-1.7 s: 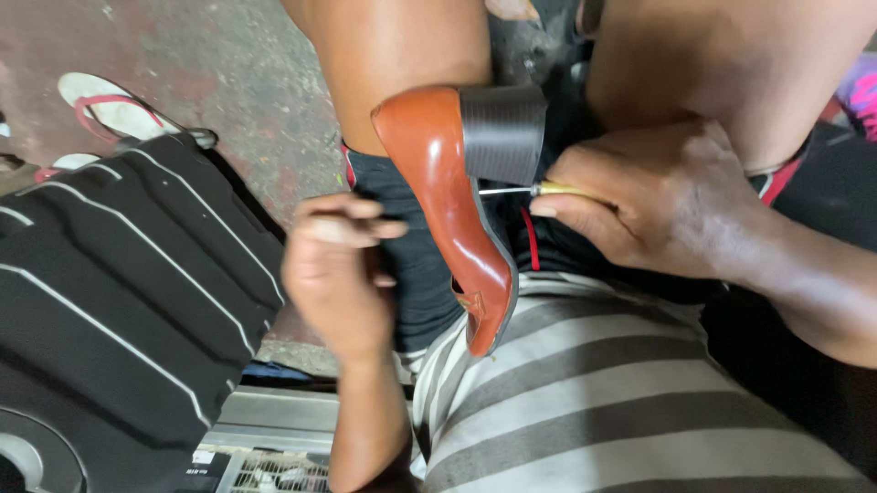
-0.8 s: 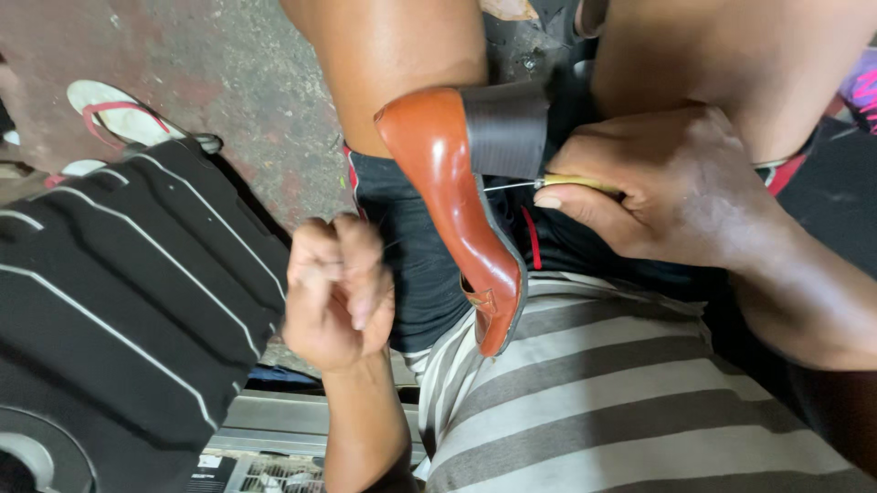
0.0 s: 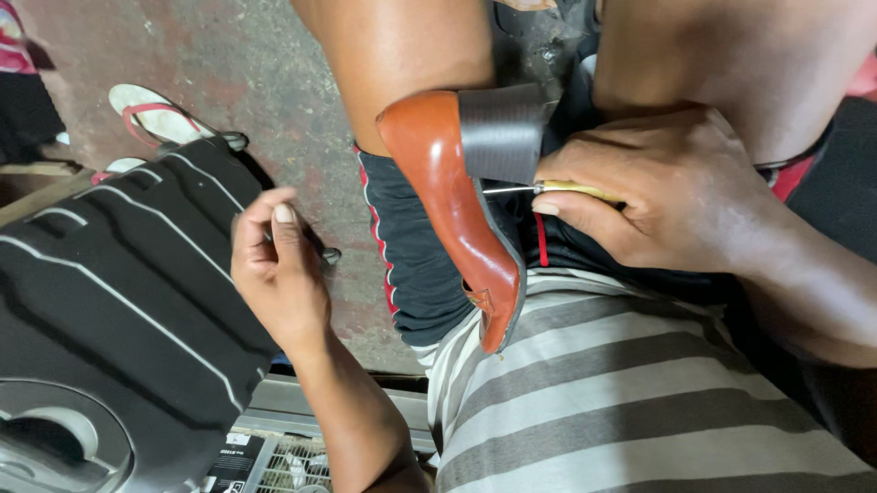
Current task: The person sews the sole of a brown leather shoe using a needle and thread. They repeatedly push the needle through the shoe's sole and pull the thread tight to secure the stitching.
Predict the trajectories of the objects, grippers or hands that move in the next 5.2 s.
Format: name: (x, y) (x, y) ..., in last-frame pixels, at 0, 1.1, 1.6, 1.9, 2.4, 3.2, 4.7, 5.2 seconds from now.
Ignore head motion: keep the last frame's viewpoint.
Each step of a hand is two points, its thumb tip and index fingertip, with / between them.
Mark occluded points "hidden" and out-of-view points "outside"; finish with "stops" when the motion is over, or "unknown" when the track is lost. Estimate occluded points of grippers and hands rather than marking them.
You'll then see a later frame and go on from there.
brown leather heeled shoe: (455, 199) (456, 200) (454, 199) (455, 199) (457, 198) (491, 194) (489, 191) (502, 166)
sewing awl with brass-colored handle: (552, 186) (554, 189) (552, 191) (552, 191) (540, 194) (561, 210) (673, 236) (672, 239)
left hand: (279, 201)/(288, 192) (417, 203)/(432, 182) (442, 215)/(443, 202) (446, 214)/(445, 204) (433, 207)/(426, 197) (528, 211)/(497, 217) (523, 223)/(438, 175) (551, 233)/(553, 207)
right hand: (541, 206)/(548, 185) (540, 209)/(551, 187) (540, 210)/(552, 188) (538, 213)/(550, 189) (539, 206)/(554, 187) (574, 224)/(585, 215) (681, 244)/(666, 232) (680, 265)/(658, 244)

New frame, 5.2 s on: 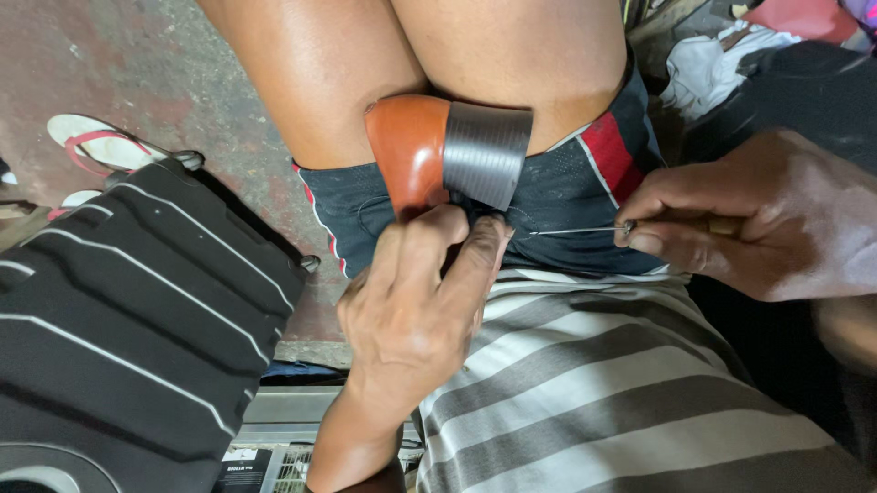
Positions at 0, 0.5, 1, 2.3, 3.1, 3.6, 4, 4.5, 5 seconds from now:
brown leather heeled shoe: (433, 181) (449, 204) (428, 227) (433, 217) (434, 174) (450, 204) (459, 208) stops
sewing awl with brass-colored handle: (630, 227) (558, 235) (533, 228) (627, 244) (659, 151) (672, 178) (574, 231) (575, 247) (549, 228)
thin black thread: (521, 233) (468, 249) (360, 233) (559, 267) (515, 264) (514, 259) (520, 257) (551, 233) (524, 213)
left hand: (495, 243)/(490, 220) (441, 238)/(429, 234) (286, 237)/(282, 215) (400, 263)/(414, 245) (528, 264)/(448, 181) (516, 259)/(426, 168) (521, 259)/(431, 152) (420, 230)/(398, 196) (430, 228)/(407, 264)
right hand: (640, 256)/(618, 233) (573, 250)/(554, 226) (539, 222)/(511, 197) (585, 270)/(585, 271) (616, 135)/(633, 132) (648, 177)/(658, 166) (566, 230)/(561, 171) (513, 335)/(552, 153) (476, 290)/(500, 133)

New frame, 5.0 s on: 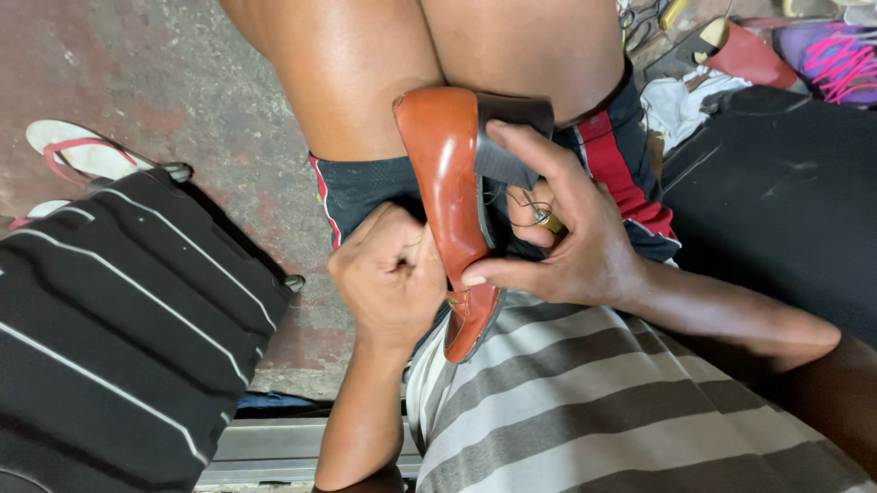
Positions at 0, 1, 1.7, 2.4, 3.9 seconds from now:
sewing awl with brass-colored handle: (547, 219) (640, 192) (690, 143) (676, 133) (613, 135)
thin black thread: (523, 205) (530, 219) (387, 197) (403, 207) (559, 141)
left hand: (432, 219)/(408, 254) (426, 222)/(406, 245) (413, 219)/(404, 205) (427, 227)/(407, 208) (294, 205)/(290, 195)
right hand: (475, 280)/(504, 128) (553, 248)/(589, 134) (671, 151)/(651, 171) (701, 152)/(676, 177) (619, 143)/(614, 176)

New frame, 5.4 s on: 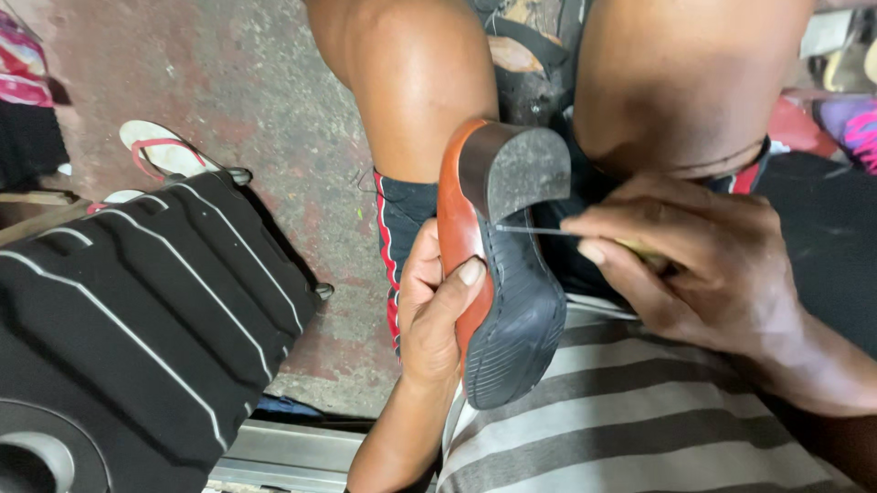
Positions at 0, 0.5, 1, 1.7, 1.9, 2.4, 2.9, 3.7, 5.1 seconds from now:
brown leather heeled shoe: (493, 253) (511, 246) (516, 239) (513, 229) (519, 224) (513, 217) (510, 214) (537, 230) (520, 234)
sewing awl with brass-colored handle: (603, 240) (626, 228) (627, 225) (590, 207) (600, 208) (576, 208) (565, 203) (629, 216) (615, 218)
left hand: (474, 269)/(472, 229) (499, 263)/(491, 235) (510, 258)/(502, 234) (525, 255)/(509, 227) (532, 254)/(511, 226) (537, 248)/(513, 235) (534, 240)/(504, 229) (511, 247)/(485, 201) (481, 209)/(494, 196)
right hand: (588, 242)/(582, 221) (597, 230)/(594, 205) (606, 230)/(601, 205) (611, 225)/(607, 206) (610, 216)/(634, 212) (590, 216)/(619, 208) (562, 212)/(600, 218) (592, 218)/(621, 205) (587, 229)/(605, 218)

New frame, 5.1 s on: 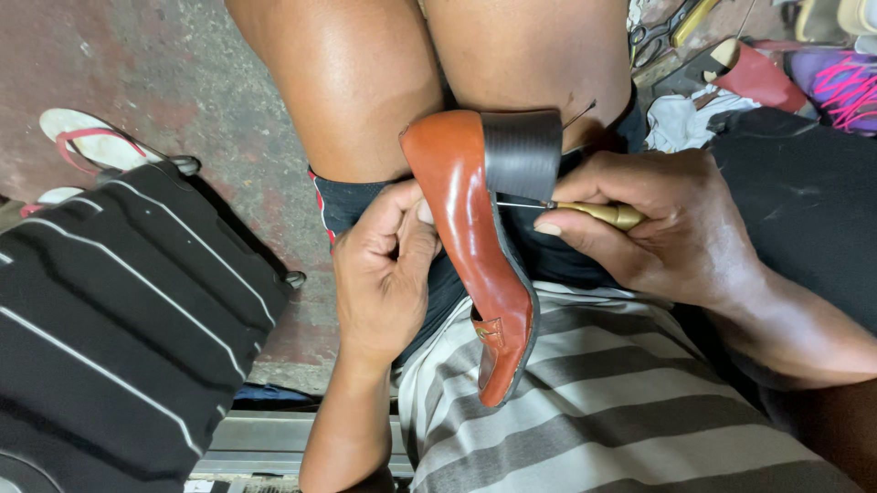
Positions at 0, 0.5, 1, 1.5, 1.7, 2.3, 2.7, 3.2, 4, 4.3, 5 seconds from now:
brown leather heeled shoe: (474, 230) (470, 229) (465, 229) (463, 232) (460, 228) (464, 232) (448, 233) (452, 228) (454, 191) (469, 227) (448, 250)
sewing awl with brass-colored handle: (573, 208) (567, 203) (554, 210) (542, 216) (538, 215) (566, 229) (634, 230) (662, 230) (622, 236) (589, 220) (544, 190)
thin black thread: (578, 116) (578, 116) (578, 116) (578, 116) (578, 116) (578, 116) (506, 214) (528, 208) (545, 220) (494, 214) (364, 233)
left hand: (429, 207)/(443, 189) (457, 211)/(455, 202) (446, 220)/(448, 215) (497, 233)/(461, 231) (483, 225)/(458, 229) (486, 226)/(466, 228) (481, 238)/(436, 212) (480, 251)/(400, 205) (512, 245)/(508, 220) (413, 226)/(399, 216) (307, 238)/(296, 214)
right hand: (544, 222)/(563, 208) (541, 220)/(560, 207) (548, 222)/(557, 210) (555, 233)/(547, 216) (552, 223)/(543, 223) (583, 247)/(568, 225) (646, 246)/(619, 225) (670, 235)/(641, 222) (642, 255)/(603, 229) (599, 236)/(570, 210) (523, 210)/(499, 172)

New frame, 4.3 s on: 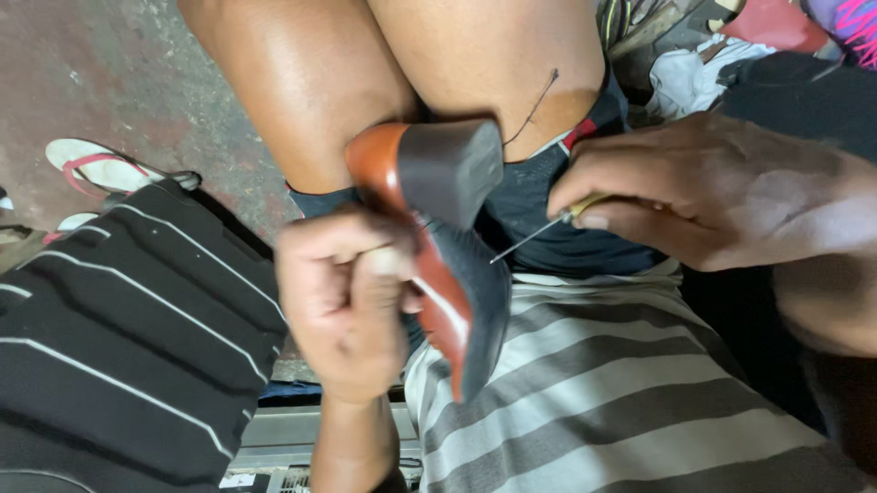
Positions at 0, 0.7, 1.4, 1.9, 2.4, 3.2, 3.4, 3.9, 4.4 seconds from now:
brown leather heeled shoe: (447, 236) (431, 259) (436, 235) (449, 238) (457, 238) (441, 251) (450, 239) (435, 230) (431, 234)
sewing awl with brass-colored handle: (575, 211) (524, 185) (679, 237) (541, 227) (556, 231) (581, 237) (561, 237) (533, 227) (535, 224)
thin black thread: (445, 240) (326, 265) (497, 346) (440, 298) (505, 287) (539, 244) (517, 237) (488, 228) (489, 223)
left hand: (382, 247)/(367, 236) (280, 268)/(267, 245) (451, 278)/(448, 244) (509, 268)/(434, 180) (510, 268)/(429, 170) (321, 239)/(297, 220) (414, 241)/(389, 208) (413, 241)/(397, 284) (313, 249)/(302, 257)
right hand: (588, 228)/(556, 201) (503, 209)/(476, 171) (601, 273)/(580, 258) (494, 219)/(490, 215) (777, 44)/(723, 84) (545, 298)/(552, 151) (511, 329)/(537, 143) (471, 302)/(471, 139) (480, 283)/(470, 135)

